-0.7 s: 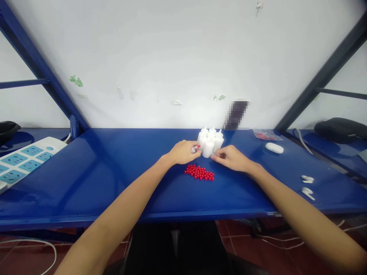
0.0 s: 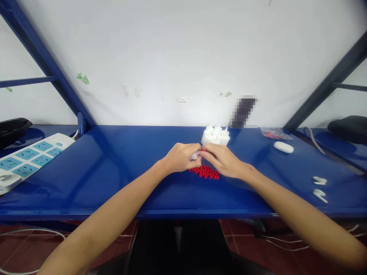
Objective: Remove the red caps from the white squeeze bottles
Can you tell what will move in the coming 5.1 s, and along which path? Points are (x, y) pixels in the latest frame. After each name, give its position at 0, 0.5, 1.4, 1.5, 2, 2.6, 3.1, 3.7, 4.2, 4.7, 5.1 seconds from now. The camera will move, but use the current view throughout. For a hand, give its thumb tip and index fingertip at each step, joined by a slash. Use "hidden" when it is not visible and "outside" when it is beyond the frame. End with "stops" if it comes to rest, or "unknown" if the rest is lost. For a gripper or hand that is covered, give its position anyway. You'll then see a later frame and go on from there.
white squeeze bottle: (194, 156) (188, 149) (197, 156) (192, 154) (189, 147) (201, 158) (203, 155) (180, 144) (185, 148) (187, 149) (199, 159)
small red bottle cap: hidden hidden (202, 155) (197, 150) (194, 142) (208, 154) hidden hidden (216, 167) hidden hidden
left hand: (198, 156)/(197, 157) (193, 149)/(191, 150) (205, 160)/(202, 155) (198, 154)/(195, 156) (192, 147)/(194, 147) (206, 159)/(202, 160) (204, 155)/(203, 157) (185, 141)/(185, 147) (189, 149)/(188, 152) (190, 151)/(189, 154) (201, 160)/(204, 156)
right hand: (201, 154)/(208, 160) (216, 163)/(222, 167) (219, 148)/(220, 155) (229, 138)/(234, 148) (223, 141)/(229, 148) (207, 156)/(212, 159) (209, 150)/(213, 158) (219, 149)/(224, 156) (217, 171)/(215, 171) (216, 170)/(214, 172) (212, 161)/(212, 164)

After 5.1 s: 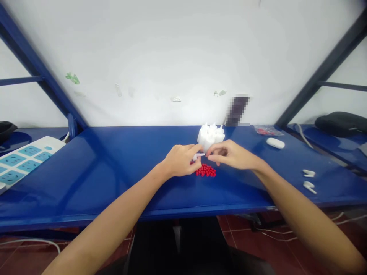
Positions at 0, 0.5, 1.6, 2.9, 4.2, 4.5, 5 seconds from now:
white squeeze bottle: (196, 157) (198, 152) (202, 157) (188, 146) hidden hidden hidden
small red bottle cap: hidden hidden hidden (211, 161) (201, 149) (201, 149) hidden
left hand: (198, 158)/(200, 154) (203, 156)/(205, 143) (203, 158)/(202, 159) (191, 146)/(190, 148) (200, 151)/(201, 150) (203, 152)/(203, 150) (197, 145)/(192, 151)
right hand: (208, 159)/(209, 162) (208, 150)/(207, 153) (206, 154)/(213, 157) (214, 165)/(209, 164) (222, 132)/(226, 138) (220, 135)/(221, 138) (213, 146)/(212, 141)

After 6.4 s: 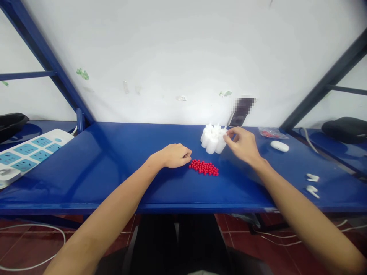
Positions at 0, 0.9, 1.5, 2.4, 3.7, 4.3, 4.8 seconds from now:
white squeeze bottle: (221, 144) (221, 144) (221, 144) (228, 155) (196, 143) (197, 146) (197, 149)
left hand: (190, 158)/(184, 163) (192, 153)/(186, 159) (195, 153)/(186, 160) (191, 159)/(182, 161) (187, 139)/(188, 143) (198, 152)/(193, 153) (193, 144)/(186, 148)
right hand: (225, 137)/(226, 137) (226, 136)/(227, 135) (232, 131)/(237, 137) (227, 148)/(226, 149) (189, 141)/(190, 147) (194, 150)/(197, 157) (194, 149)/(191, 150)

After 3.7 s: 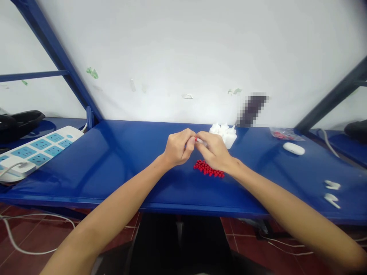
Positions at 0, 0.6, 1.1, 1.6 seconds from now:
white squeeze bottle: (202, 143) (202, 147) (203, 150) (212, 153)
left hand: (192, 139)/(194, 143) (203, 153)/(198, 154) (198, 144)/(192, 148) (186, 140)/(177, 144)
right hand: (195, 141)/(195, 147) (200, 151)/(203, 158) (200, 149)/(197, 150) (207, 138)/(206, 153)

